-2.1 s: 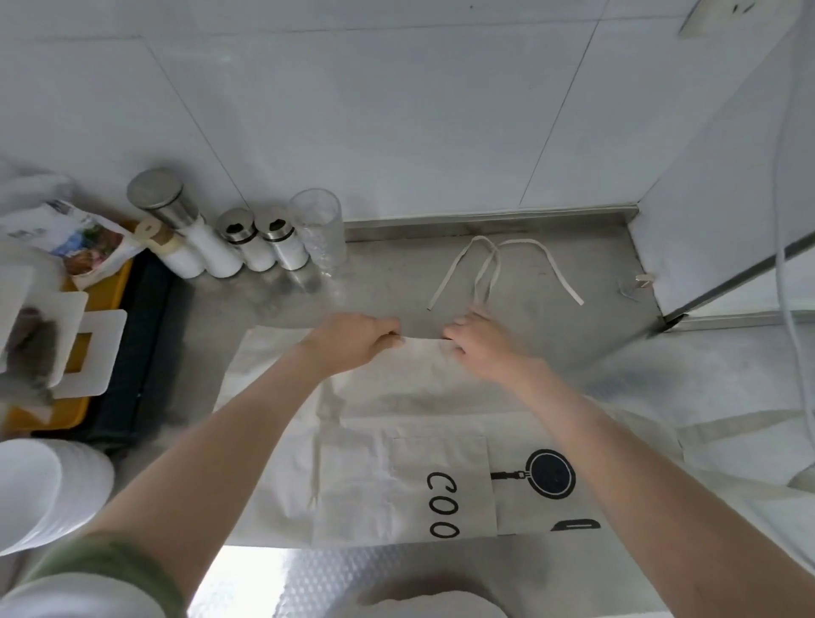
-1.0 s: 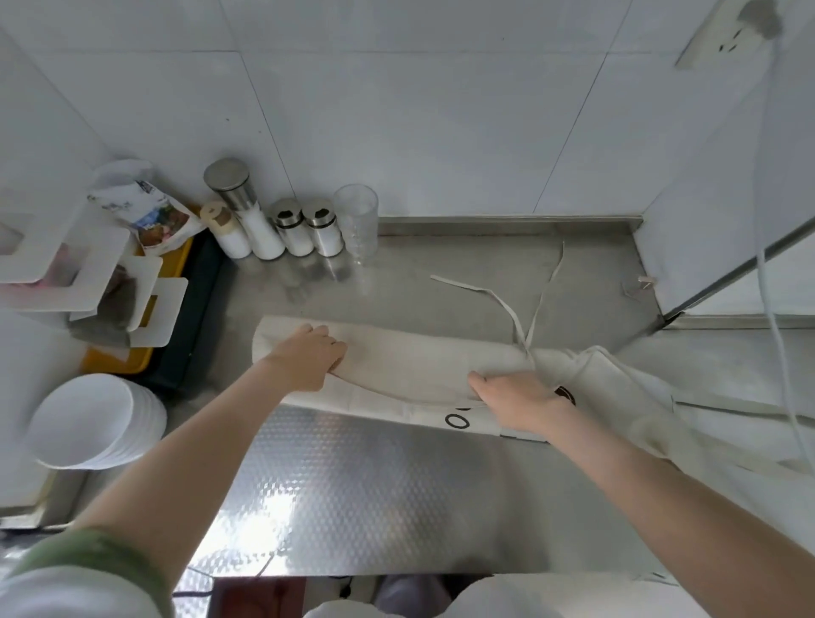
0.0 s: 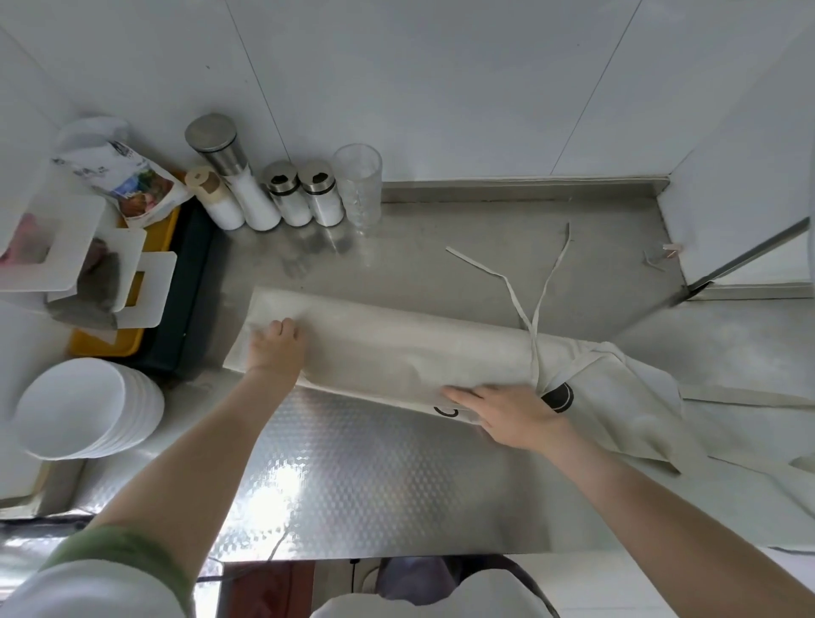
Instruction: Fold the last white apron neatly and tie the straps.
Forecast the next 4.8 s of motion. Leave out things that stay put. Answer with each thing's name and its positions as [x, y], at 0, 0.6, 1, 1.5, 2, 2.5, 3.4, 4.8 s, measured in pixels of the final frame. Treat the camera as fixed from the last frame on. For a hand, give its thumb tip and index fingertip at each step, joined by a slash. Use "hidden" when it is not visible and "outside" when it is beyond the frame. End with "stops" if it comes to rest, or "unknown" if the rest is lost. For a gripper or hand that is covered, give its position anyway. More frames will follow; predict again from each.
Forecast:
white printed apron: [452, 363] [453, 374] [449, 373] [409, 377] [409, 371] [414, 372] [425, 372] [491, 363]
left hand: [281, 361]/[293, 324] [417, 365]/[430, 317] [401, 397]/[400, 328] [395, 353]/[402, 313] [532, 403]/[537, 334] [530, 413]/[536, 332] [576, 371]/[573, 331] [611, 335]/[609, 341]
right hand: [474, 408]/[440, 379] [454, 422]/[438, 392] [527, 395]/[531, 356] [634, 398]/[659, 379] [647, 376]/[640, 384] [640, 371]/[634, 388] [658, 345]/[674, 354] [654, 322]/[640, 340]

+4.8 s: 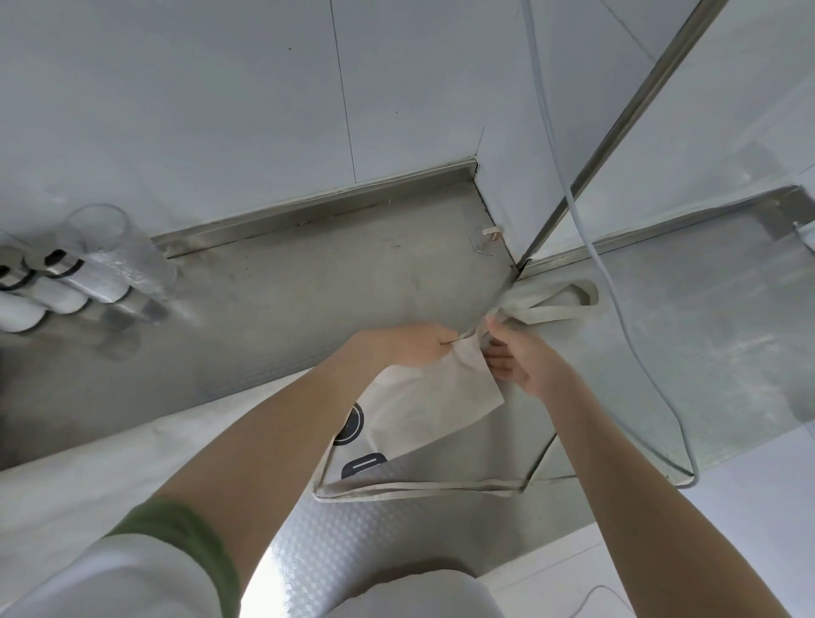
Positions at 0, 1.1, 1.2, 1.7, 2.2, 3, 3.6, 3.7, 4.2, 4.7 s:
white printed apron: [325, 414] [280, 448] [271, 452] [239, 440] [239, 437] [202, 461] [202, 457] [206, 455] [194, 458] [199, 467]
left hand: [443, 343]/[438, 354] [355, 363]/[344, 362] [334, 390]/[330, 382] [356, 388]/[353, 356] [335, 410]/[351, 371] [366, 367]/[361, 381] [355, 361]/[359, 370] [353, 360]/[358, 372] [369, 369]/[372, 368] [326, 423]/[369, 370]
right hand: [478, 320]/[476, 338] [418, 387]/[419, 365] [418, 388]/[422, 360] [453, 353]/[474, 328] [459, 356]/[460, 361] [376, 450]/[375, 378] [411, 439]/[373, 398] [418, 443]/[379, 403] [410, 432]/[389, 388] [381, 456]/[378, 400]

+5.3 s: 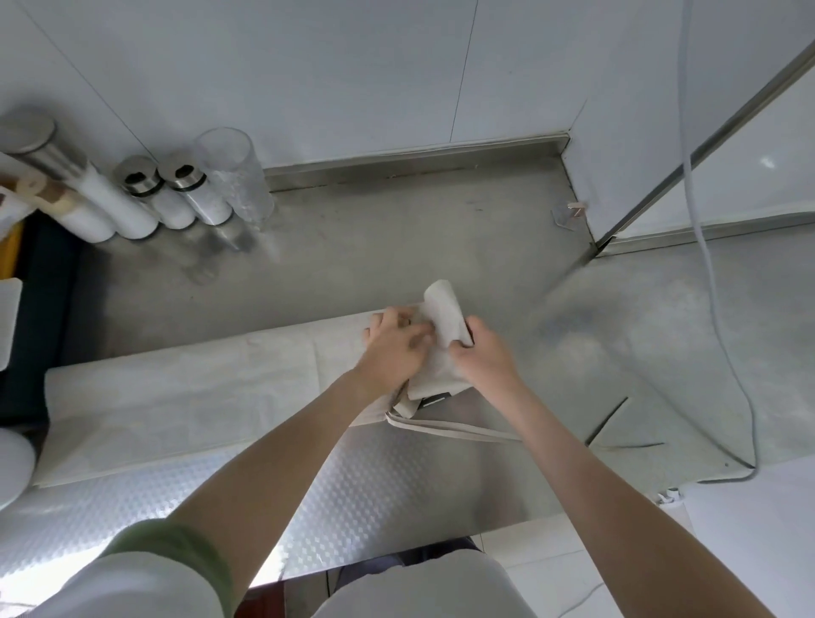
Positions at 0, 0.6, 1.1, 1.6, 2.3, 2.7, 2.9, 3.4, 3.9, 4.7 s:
white printed apron: [280, 380] [249, 379] [259, 374] [262, 375] [260, 370] [271, 372] [270, 372] [272, 364] [277, 368] [271, 372]
left hand: [428, 334]/[428, 324] [370, 309]/[392, 321] [377, 312]/[387, 307] [359, 298]/[360, 307] [332, 294]/[339, 303] [381, 338]/[368, 355] [381, 352]/[388, 345] [373, 335]/[384, 319] [372, 341]/[349, 322] [393, 374]/[371, 318]
right hand: [455, 344]/[459, 344] [377, 385]/[408, 323] [422, 372]/[409, 312] [408, 380]/[388, 327] [387, 291]/[397, 286] [427, 366]/[417, 325] [421, 380]/[429, 338] [426, 358]/[433, 364] [423, 362]/[428, 362] [389, 360]/[386, 319]

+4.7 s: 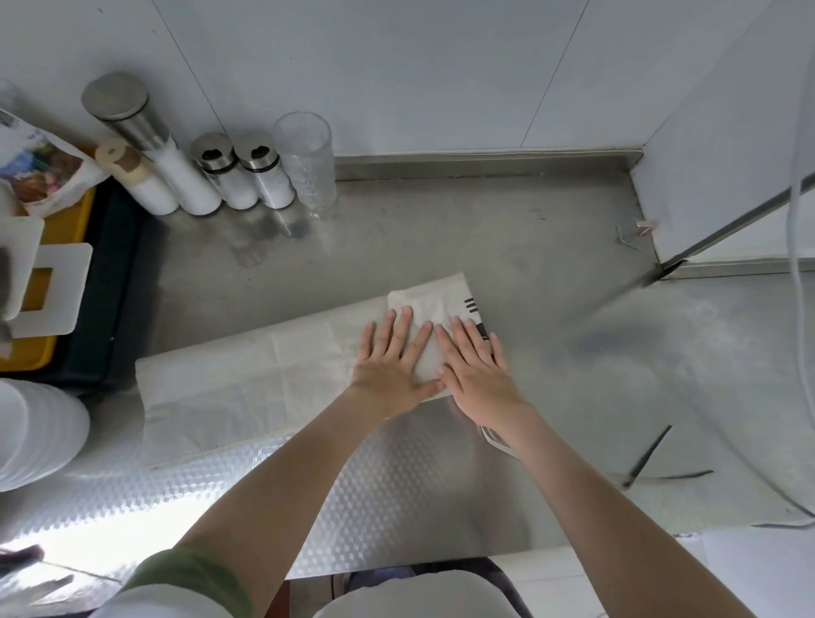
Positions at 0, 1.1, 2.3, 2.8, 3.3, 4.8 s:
white printed apron: [325, 363] [359, 372] [371, 364] [360, 365] [363, 362] [387, 352]
left hand: [446, 377]/[427, 318] [415, 298]/[413, 304] [467, 300]/[492, 331] [407, 319]/[425, 343] [441, 358]/[458, 342] [432, 382]/[431, 366]
right hand: [447, 364]/[442, 321] [460, 349]/[448, 302] [464, 352]/[459, 366] [443, 365]/[452, 329] [448, 359]/[477, 315] [476, 355]/[490, 332]

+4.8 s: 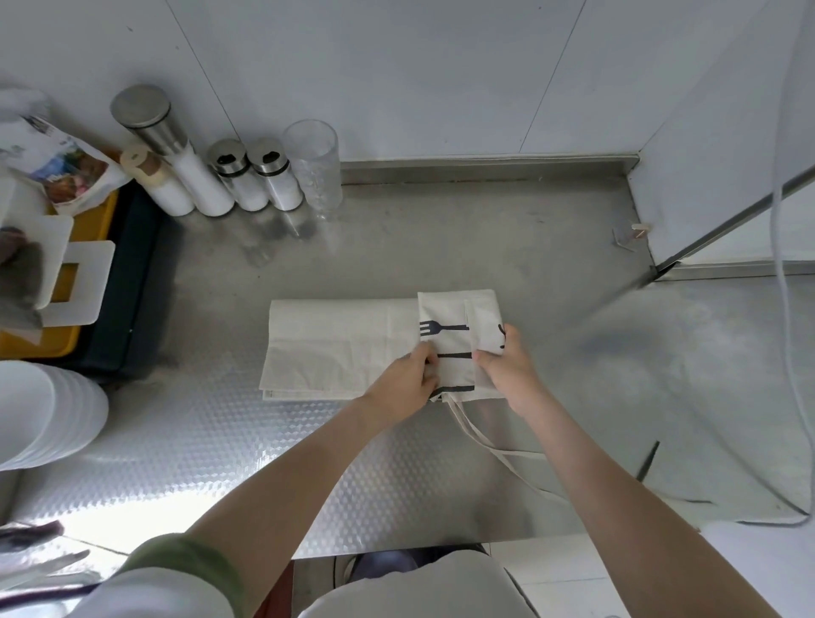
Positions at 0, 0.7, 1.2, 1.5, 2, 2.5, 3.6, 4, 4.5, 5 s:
white printed apron: [388, 347] [390, 346] [389, 351] [385, 344] [377, 353] [382, 351] [417, 329] [416, 325] [425, 321] [437, 312]
left hand: [430, 375]/[430, 361] [437, 286]/[470, 315] [391, 321]/[389, 325] [404, 330]/[402, 321] [387, 315]/[391, 322] [393, 335]/[383, 338] [380, 309]/[385, 310] [396, 325]/[396, 307] [388, 301]/[399, 289] [349, 261]/[345, 270]
right hand: [474, 351]/[488, 330] [457, 336]/[446, 316] [433, 354]/[444, 313] [427, 350]/[446, 313] [419, 317]/[420, 289] [430, 337]/[444, 339] [450, 326]/[469, 292] [443, 316]/[457, 305] [450, 301]/[442, 283] [498, 219]/[496, 249]

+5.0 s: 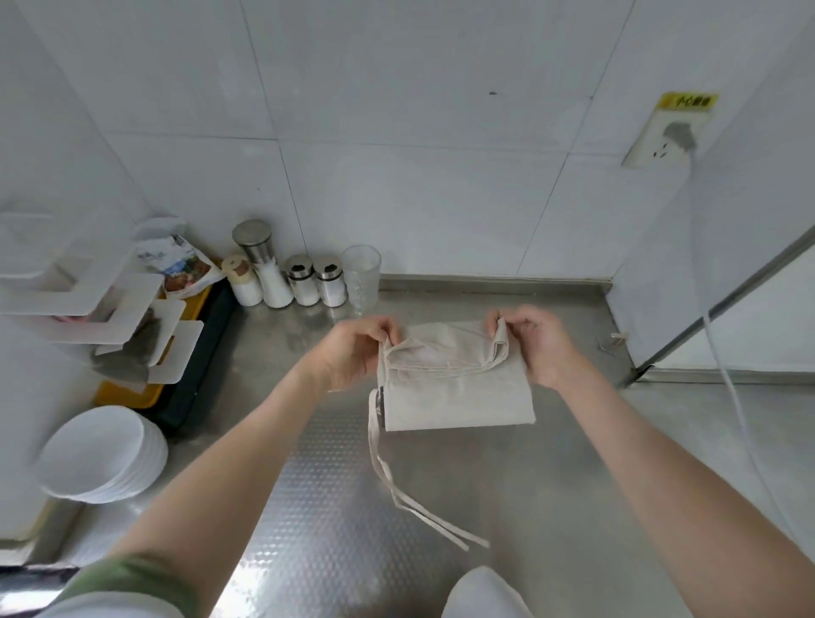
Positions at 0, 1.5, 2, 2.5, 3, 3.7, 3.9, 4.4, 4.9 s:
white printed apron: [455, 378] [472, 338] [481, 348] [473, 345] [470, 335] [391, 297] [395, 294] [433, 302] [405, 283]
left hand: [394, 339]/[393, 344] [428, 351]/[431, 347] [417, 364]/[445, 346] [428, 339]/[446, 341] [467, 353]/[468, 339] [419, 297]/[426, 301] [424, 300]/[428, 302] [430, 286]/[464, 312] [434, 292]/[446, 286]
right hand: [498, 316]/[496, 336] [508, 351]/[498, 338] [506, 349]/[501, 333] [546, 297]/[498, 315] [463, 316]/[454, 308] [441, 352]/[442, 366] [451, 344]/[453, 356] [444, 332]/[442, 328] [431, 342]/[454, 333]

